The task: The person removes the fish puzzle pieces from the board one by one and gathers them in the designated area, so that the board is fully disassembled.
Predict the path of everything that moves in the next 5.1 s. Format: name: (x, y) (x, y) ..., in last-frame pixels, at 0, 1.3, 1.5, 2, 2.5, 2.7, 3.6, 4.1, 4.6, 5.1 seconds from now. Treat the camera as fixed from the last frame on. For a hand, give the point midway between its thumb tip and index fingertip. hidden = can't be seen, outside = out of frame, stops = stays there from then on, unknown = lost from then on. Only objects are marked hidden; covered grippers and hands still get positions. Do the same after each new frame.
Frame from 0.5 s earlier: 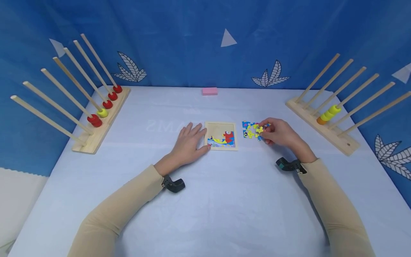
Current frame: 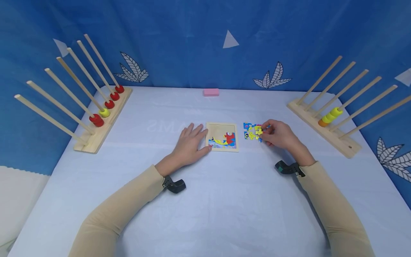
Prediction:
red fish-tail puzzle piece: (231, 137) (231, 137) (231, 137) (231, 137) (231, 137) (230, 137) (230, 137) (230, 136) (231, 135) (254, 130)
right hand: (262, 133) (262, 136) (262, 135) (252, 132) (229, 131) (229, 132) (228, 138) (228, 138) (229, 136) (253, 129)

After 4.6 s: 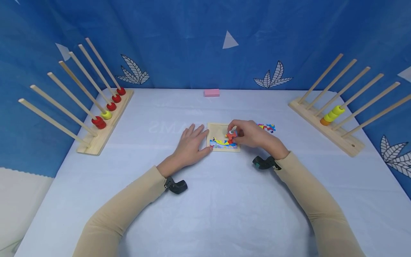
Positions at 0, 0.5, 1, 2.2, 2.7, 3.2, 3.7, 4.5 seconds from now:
red fish-tail puzzle piece: (232, 135) (255, 130) (270, 131) stops
right hand: (230, 137) (254, 129) (271, 131) (275, 135) (275, 136) (275, 137) (275, 137) (276, 128)

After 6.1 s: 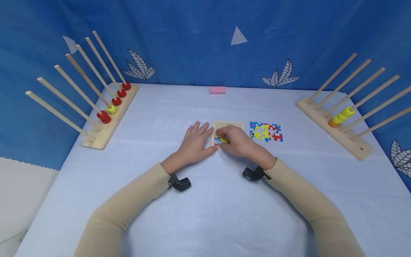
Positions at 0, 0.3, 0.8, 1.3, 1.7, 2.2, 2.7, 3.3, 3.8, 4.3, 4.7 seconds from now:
blue corner puzzle piece with fish mouth: (219, 141) (219, 141) (219, 140) (219, 139) (220, 140) (232, 132) (255, 141) stops
right hand: (217, 139) (216, 139) (217, 140) (217, 139) (216, 142) (231, 129) (255, 141) (257, 142) (255, 148) stops

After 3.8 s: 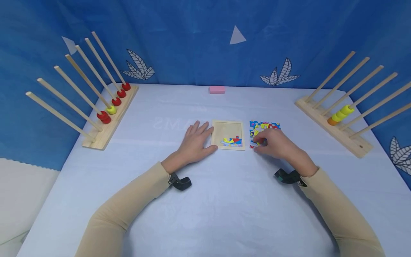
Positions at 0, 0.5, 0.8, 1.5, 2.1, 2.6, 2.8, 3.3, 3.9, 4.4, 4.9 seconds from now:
yellow and blue fish-belly puzzle piece: (228, 142) (228, 142) (228, 142) (228, 142) (228, 142) (228, 142) (228, 141) (228, 141) (229, 139) (266, 134) (266, 143)
right hand: (255, 147) (256, 146) (256, 146) (258, 146) (257, 143) (231, 142) (226, 143) (227, 143) (231, 138) (269, 136) (270, 142)

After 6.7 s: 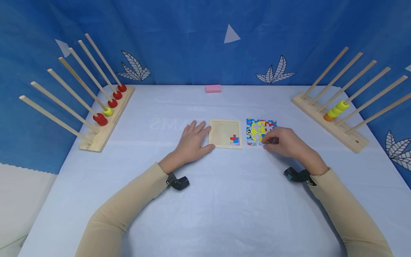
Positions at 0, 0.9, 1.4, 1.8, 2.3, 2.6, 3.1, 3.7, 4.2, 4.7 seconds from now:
right hand: (265, 146) (254, 151) (258, 146) (259, 145) (252, 139) (235, 141) (233, 143) (233, 144) (234, 143) (234, 140)

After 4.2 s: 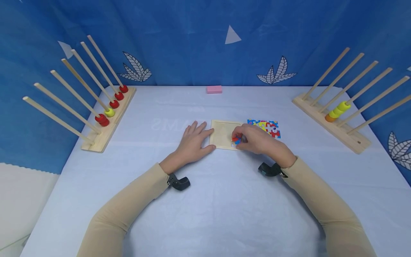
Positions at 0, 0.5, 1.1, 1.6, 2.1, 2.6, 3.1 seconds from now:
red and blue corner puzzle piece: (237, 140) (237, 137) (250, 131) (277, 137) (277, 140) stops
right hand: (235, 144) (235, 140) (251, 131) (280, 138) (279, 139) stops

